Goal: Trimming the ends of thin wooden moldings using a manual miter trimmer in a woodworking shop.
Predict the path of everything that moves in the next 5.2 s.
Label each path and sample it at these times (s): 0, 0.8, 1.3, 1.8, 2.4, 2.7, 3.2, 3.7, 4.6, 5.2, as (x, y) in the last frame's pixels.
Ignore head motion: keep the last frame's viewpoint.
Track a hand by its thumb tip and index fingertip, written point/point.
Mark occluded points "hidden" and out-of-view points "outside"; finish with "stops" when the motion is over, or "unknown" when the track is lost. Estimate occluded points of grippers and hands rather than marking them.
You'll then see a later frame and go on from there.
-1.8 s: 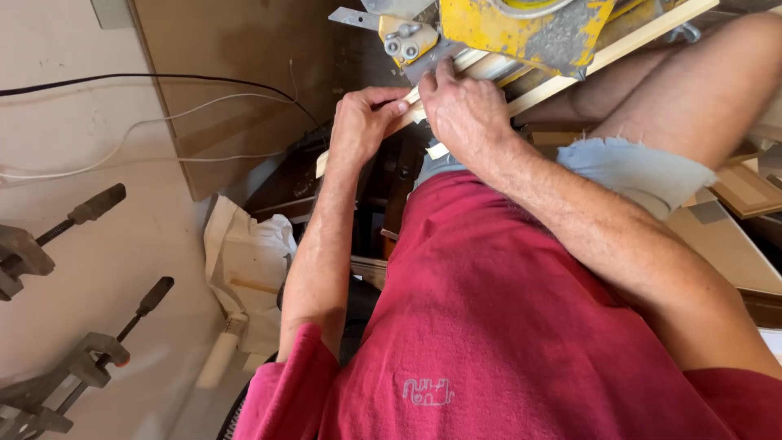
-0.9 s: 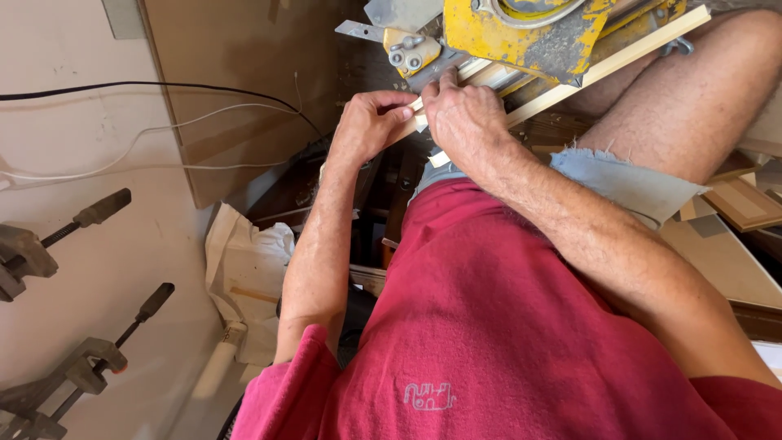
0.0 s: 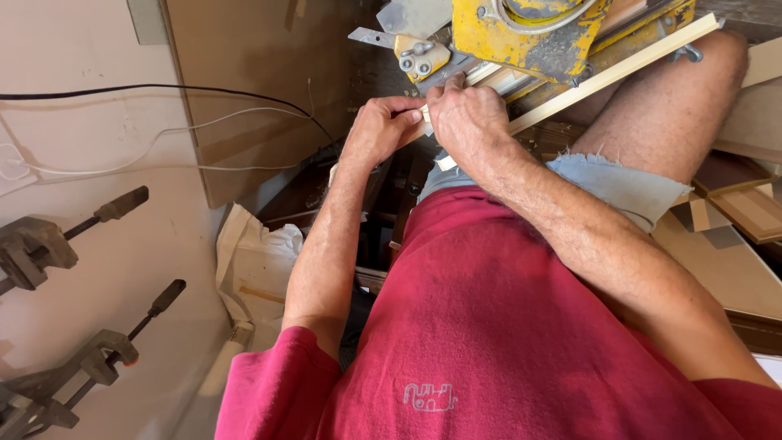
short wooden molding: (453, 89) (454, 88) (436, 95) (443, 96) (449, 94) stops
left hand: (418, 113)/(428, 103) (417, 114)/(428, 104) (402, 122)/(402, 104) (414, 122)/(417, 106) (418, 120)/(424, 107) (413, 122)/(397, 124) (416, 124)/(397, 131) (416, 122)/(400, 119) (416, 118)/(418, 110) (417, 117)/(419, 109)
right hand: (443, 109)/(445, 89) (442, 111)/(448, 86) (434, 116)/(431, 103) (436, 116)/(434, 100) (441, 112)/(441, 99) (437, 109)/(441, 98) (437, 115)/(440, 94) (441, 113)/(442, 93) (437, 114)/(442, 90) (441, 112)/(444, 87)

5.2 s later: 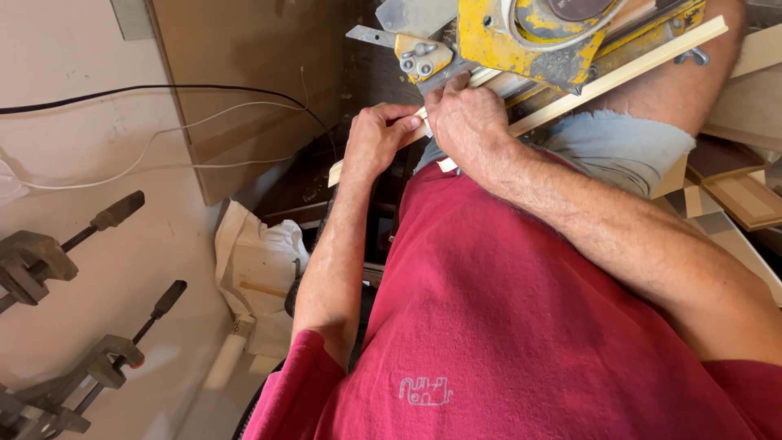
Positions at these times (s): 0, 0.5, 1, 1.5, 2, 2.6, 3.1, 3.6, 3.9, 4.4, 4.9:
short wooden molding: (452, 95) (455, 94) (450, 92) (460, 91) (460, 93) (414, 91) (545, 152) (767, 110) outside outside outside
short wooden molding: hidden hidden hidden hidden hidden hidden (569, 140) outside outside outside hidden
small tan wooden block: hidden hidden hidden hidden hidden (439, 165) (583, 177) outside outside outside outside
left hand: (418, 119)/(420, 110) (420, 117)/(422, 109) (415, 117)/(411, 113) (426, 114)/(427, 112) (425, 116)/(426, 114) (382, 123)/(382, 113) (506, 196)/(537, 179) (698, 173)/(695, 156) (758, 177)/(744, 158) (777, 171)/(762, 155) outside
right hand: (442, 113)/(444, 86) (447, 110)/(450, 86) (449, 108)/(448, 82) (444, 110)/(448, 87) (458, 121)/(445, 90) (459, 152)/(443, 150) (548, 169)/(546, 178) outside/(767, 140) outside outside outside

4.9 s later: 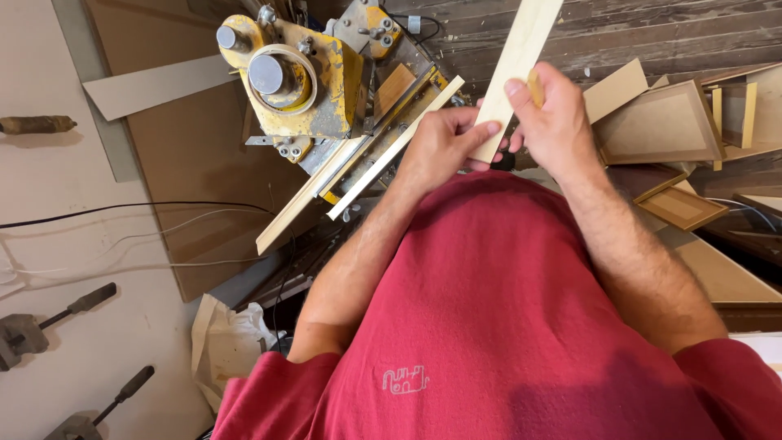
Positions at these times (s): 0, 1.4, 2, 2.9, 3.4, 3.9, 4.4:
short wooden molding: (516, 73) (476, 69) outside outside outside hidden hidden
small tan wooden block: (535, 88) (495, 76) outside outside outside hidden hidden
left hand: (497, 124)/(500, 140) (468, 112)/(472, 117) outside/(565, 4) outside outside unknown
right hand: (511, 83)/(514, 98) (470, 69)/(472, 85) outside outside outside unknown

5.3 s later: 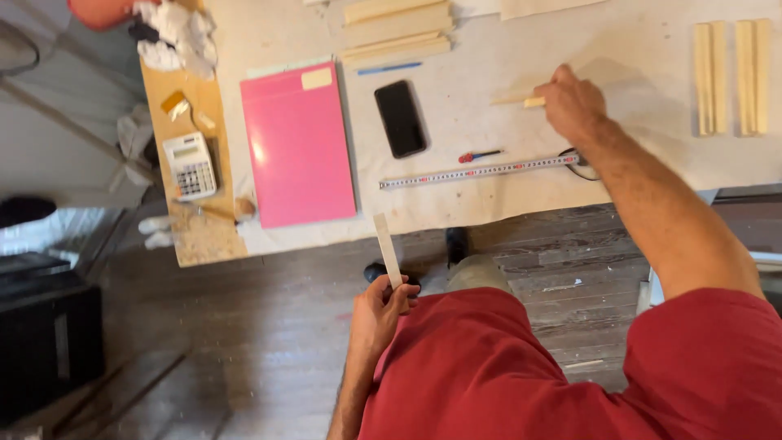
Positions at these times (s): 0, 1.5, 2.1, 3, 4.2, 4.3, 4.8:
short wooden molding: (389, 253) outside outside outside outside outside outside
left hand: (407, 285)/(409, 281) outside outside outside outside outside outside
right hand: (550, 98)/(535, 93) outside outside outside outside outside outside

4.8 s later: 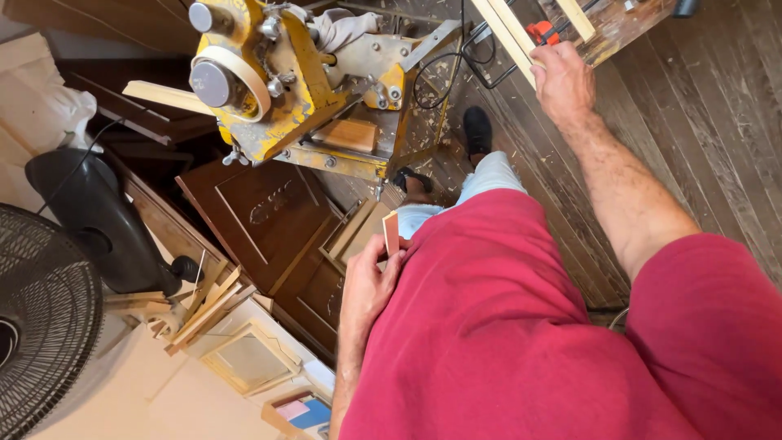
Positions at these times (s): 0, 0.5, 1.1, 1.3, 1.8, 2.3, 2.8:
short wooden molding: (392, 236) (404, 225) (419, 231) (415, 225) (474, 214) (713, 230) outside
long pale wooden molding: (510, 27) (528, 45) (528, 45) (528, 45) (528, 45) hidden hidden
left hand: (403, 250)/(406, 247) (413, 241)/(418, 237) (424, 243)/(424, 249) (413, 240)/(408, 246) (457, 231)/(459, 227) (714, 248)/(693, 254) outside
right hand: (531, 70)/(533, 54) (667, 72)/(663, 65) (641, 94)/(638, 93) (578, 157)/(578, 147) (537, 242)/(536, 240) (761, 267)/(734, 254) outside

